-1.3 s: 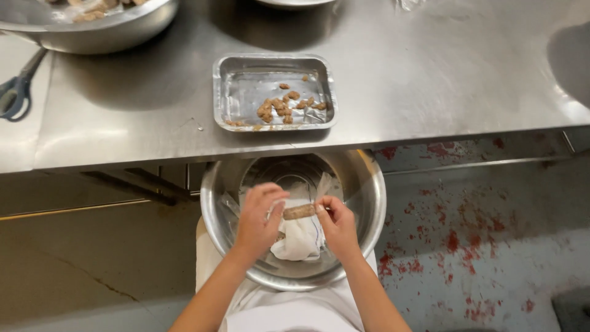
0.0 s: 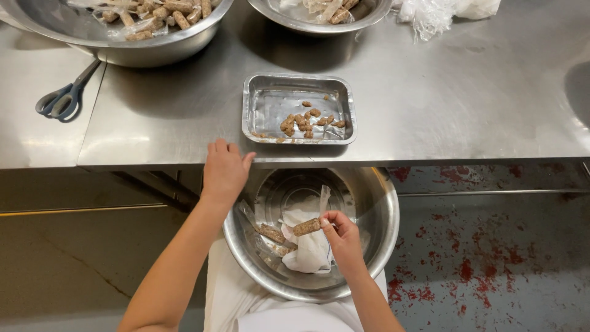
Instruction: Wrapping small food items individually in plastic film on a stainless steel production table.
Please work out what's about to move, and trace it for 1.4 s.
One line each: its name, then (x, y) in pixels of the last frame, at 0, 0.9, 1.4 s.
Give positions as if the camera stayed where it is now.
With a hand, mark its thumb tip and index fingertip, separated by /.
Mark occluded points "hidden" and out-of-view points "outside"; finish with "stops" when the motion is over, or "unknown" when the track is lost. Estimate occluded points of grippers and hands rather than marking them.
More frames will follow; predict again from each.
brown food roll wrapped in clear plastic film: (307, 227) (317, 218) (312, 218)
left hand: (255, 155)/(231, 158) (232, 165)/(240, 154) (315, 218)/(318, 215)
right hand: (322, 220)/(319, 222) (338, 211)/(334, 210) (319, 212)/(316, 210)

